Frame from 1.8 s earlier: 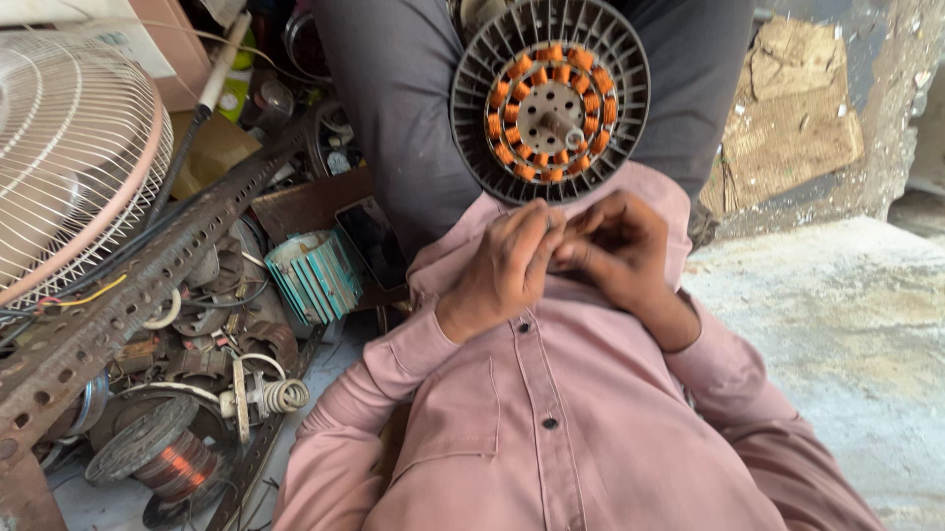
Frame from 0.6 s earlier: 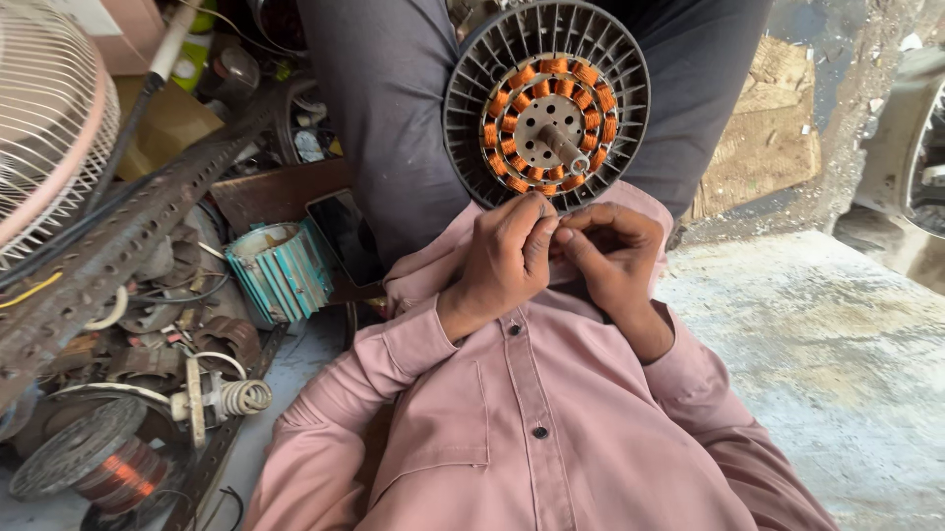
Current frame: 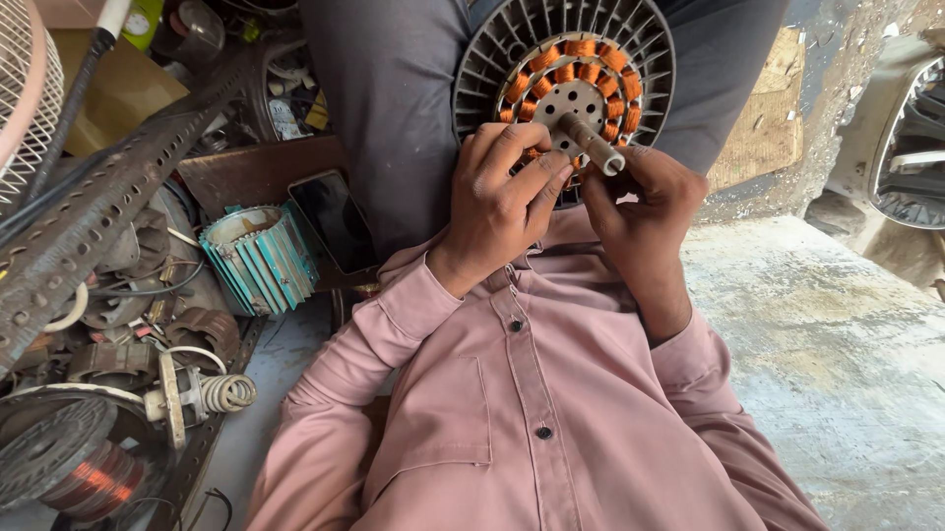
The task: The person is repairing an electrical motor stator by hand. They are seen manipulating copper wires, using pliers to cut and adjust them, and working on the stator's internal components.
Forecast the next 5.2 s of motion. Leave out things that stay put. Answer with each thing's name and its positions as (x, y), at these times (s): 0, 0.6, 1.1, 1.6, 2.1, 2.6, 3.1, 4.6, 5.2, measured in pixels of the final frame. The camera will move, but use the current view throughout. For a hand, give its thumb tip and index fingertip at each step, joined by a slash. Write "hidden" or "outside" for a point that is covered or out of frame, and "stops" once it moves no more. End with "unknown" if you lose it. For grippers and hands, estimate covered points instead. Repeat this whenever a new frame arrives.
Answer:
copper-wound stator on a black ribbed spool: (570, 109) (573, 107) (569, 112) (602, 111) stops
small white insulation piece: (577, 161) hidden hidden (605, 221) (609, 241) (601, 244) (594, 235) (594, 230) (682, 495)
left hand: (566, 169)/(564, 156) (562, 174)/(562, 160) (566, 174)/(564, 160) (604, 227)/(600, 210) (615, 232)/(595, 231) (612, 252)/(595, 245) (599, 230)/(588, 235) (593, 238)/(587, 239) (640, 345)/(627, 338)
right hand: (592, 169)/(607, 170) (585, 166)/(590, 154) (591, 171)/(604, 165) (615, 224)/(617, 219) (612, 249)/(615, 237) (602, 246)/(604, 239) (605, 236)/(597, 225) (594, 231)/(595, 230) (629, 340)/(671, 340)

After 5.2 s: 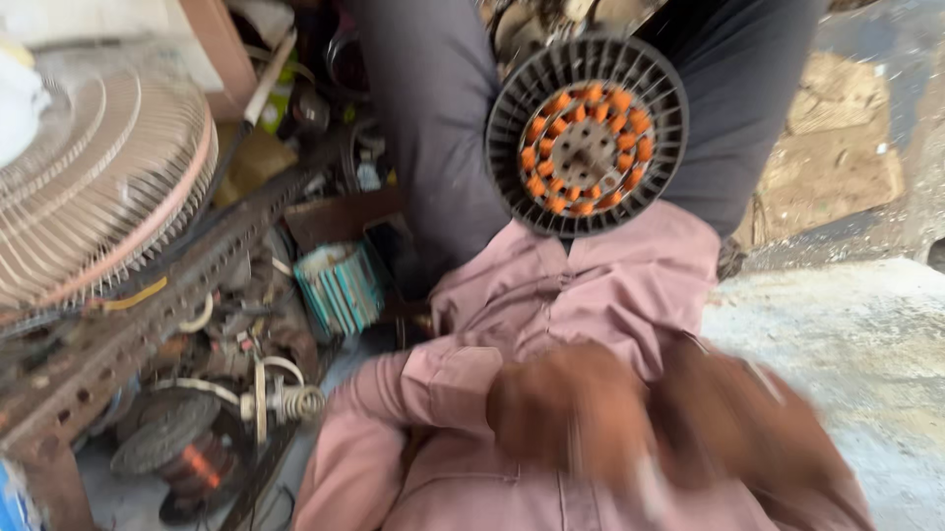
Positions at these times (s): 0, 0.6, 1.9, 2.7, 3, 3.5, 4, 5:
copper-wound stator on a black ribbed spool: (586, 149) (586, 149) (586, 149) (586, 149) (586, 149) (586, 149) (569, 159) (573, 148)
small white insulation piece: (650, 487) hidden hidden hidden (593, 489) (606, 262) hidden hidden
left hand: (604, 340)/(598, 335) (627, 410)/(624, 396) (636, 473)/(634, 457) (657, 442)/(657, 434) (607, 373)/(606, 365) (595, 261)/(593, 250) (567, 201)/(556, 169) (577, 200)/(576, 182)
right hand: (614, 342)/(656, 344) (612, 413)/(651, 414) (636, 418)/(663, 415) (652, 390)/(673, 383) (655, 348)/(669, 343) (626, 264)/(628, 259) (606, 201)/(608, 194) (607, 191)/(613, 181)

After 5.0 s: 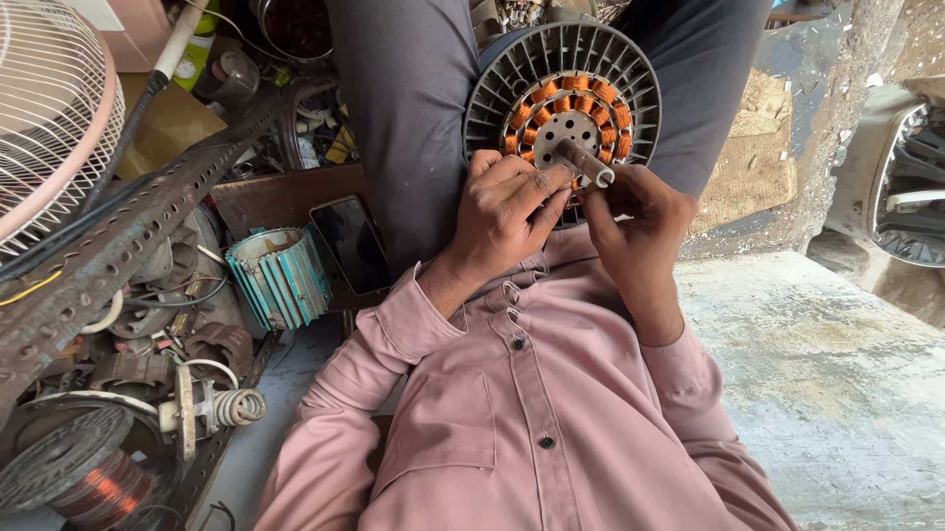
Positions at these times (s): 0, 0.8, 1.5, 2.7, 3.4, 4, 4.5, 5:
copper-wound stator on a black ribbed spool: (567, 137) (563, 136) (563, 134) (566, 134) (564, 134) (564, 136) (560, 141) (560, 161)
left hand: (569, 191)/(572, 172) (557, 188)/(564, 173) (556, 189)/(561, 176) (579, 189)/(582, 177) (578, 187)/(569, 165) (581, 220)/(566, 180) (572, 212)/(572, 207) (261, 6)/outside
right hand: (595, 183)/(601, 174) (580, 185)/(593, 191) (575, 178)/(592, 187) (590, 180)/(612, 190) (618, 208)/(626, 207) (641, 164)/(650, 153) (623, 210)/(634, 198) (669, 7)/outside

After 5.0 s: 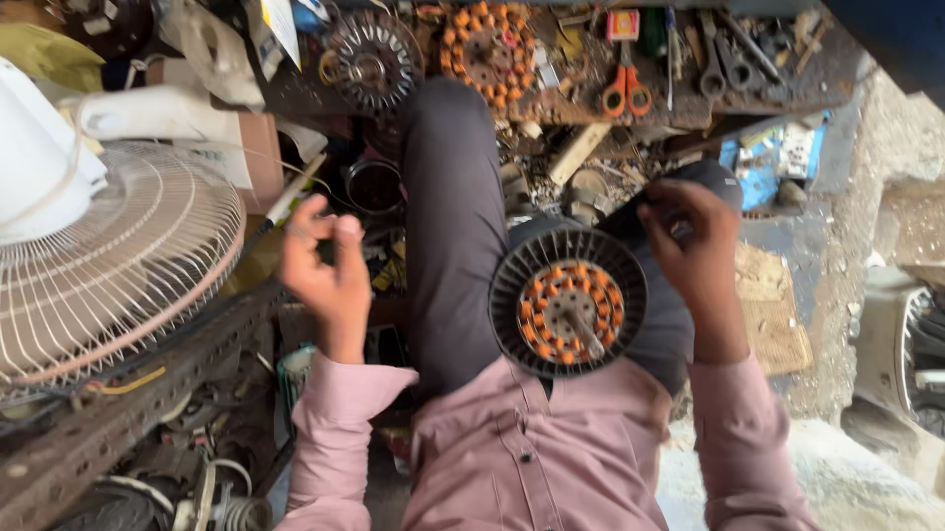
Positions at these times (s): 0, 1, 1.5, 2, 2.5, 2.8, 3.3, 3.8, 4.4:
copper-wound stator with red lead wires: (489, 53) (489, 53) (486, 30) (490, 41) (491, 41) (490, 42) (523, 61) outside outside
dark metal scissors: (721, 63) (721, 63) (721, 63) (721, 63) (686, 67) (687, 69) (696, 77) (699, 58) (691, 68)
left hand: (346, 217)/(333, 208) (449, 123)/(432, 91) (517, 34)/outside (505, 23)/outside (511, 30)/(513, 7) (511, 36)/(511, 13) (529, 28)/(527, 12) outside outside
right hand: (641, 210)/(649, 187) (545, 48)/(533, 28) (561, 53)/(568, 37) (705, 83)/(741, 51) (693, 89)/(704, 80) (722, 68)/(729, 54) (723, 69)/(732, 57) (708, 61)/(707, 52) (468, 92)/(470, 67)

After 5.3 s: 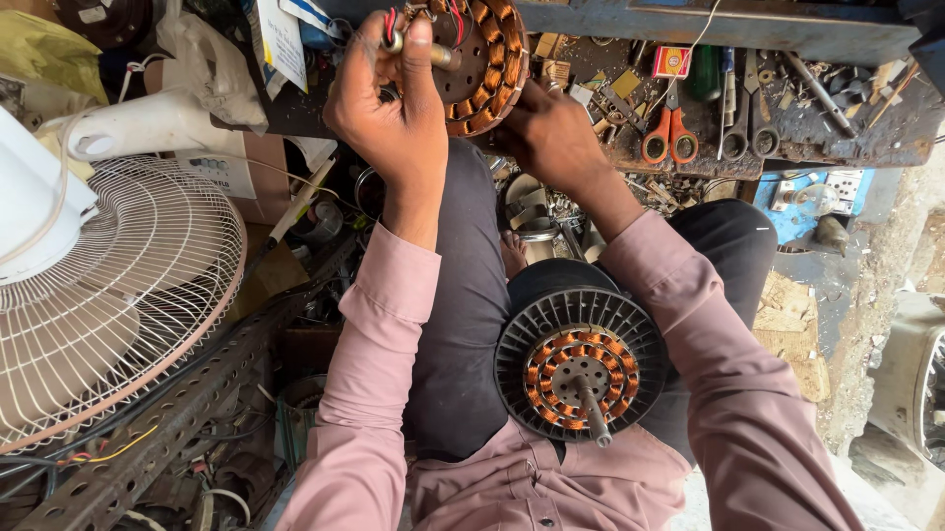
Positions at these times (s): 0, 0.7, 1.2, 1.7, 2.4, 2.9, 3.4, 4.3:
copper-wound stator with red lead wires: (464, 59) (446, 62) (537, 92) (566, 129) (613, 150) stops
orange-handled scissors: (670, 127) (670, 127) (670, 127) (670, 127) (670, 127) (668, 169) (666, 217) (652, 243)
yellowish insulation paper strip: hidden hidden (645, 138) (627, 179) (657, 199) hidden hidden (653, 192)
left hand: (421, 27)/(405, 7) (416, 26)/(395, 5) (543, 54)/(531, 29) (563, 108)/(566, 89) (660, 194)/(648, 185) unknown
right hand: (498, 143)/(499, 125) (484, 120)/(491, 106) (659, 171)/(667, 157) (661, 190)/(671, 182) (691, 171)/(692, 158) unknown

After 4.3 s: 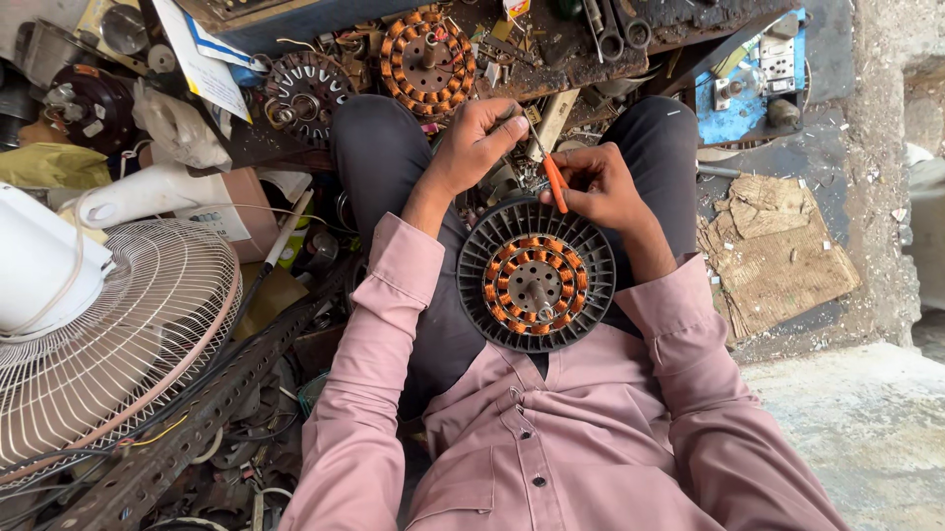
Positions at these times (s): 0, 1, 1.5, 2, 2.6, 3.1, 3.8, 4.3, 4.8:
copper-wound stator on a black ribbed spool: (534, 285) (534, 285) (534, 285) (534, 285) (507, 267) (511, 266) (515, 256) (515, 252) (520, 249)
orange-handled scissors: (551, 171) (563, 120) (562, 97) hidden hidden hidden hidden hidden hidden
yellowish insulation paper strip: (520, 121) (484, 66) hidden hidden hidden hidden hidden hidden hidden
left hand: (523, 122)/(513, 141) (501, 59)/(505, 58) (532, 20)/(531, 7) unknown
right hand: (544, 197)/(541, 171) (559, 147)/(566, 120) (549, 80)/(568, 48) (631, 115)/(628, 106) (566, 321)/(568, 315) (563, 304)/(563, 301) (549, 299)/(554, 297) (551, 305)/(555, 286) (552, 298)/(554, 289)

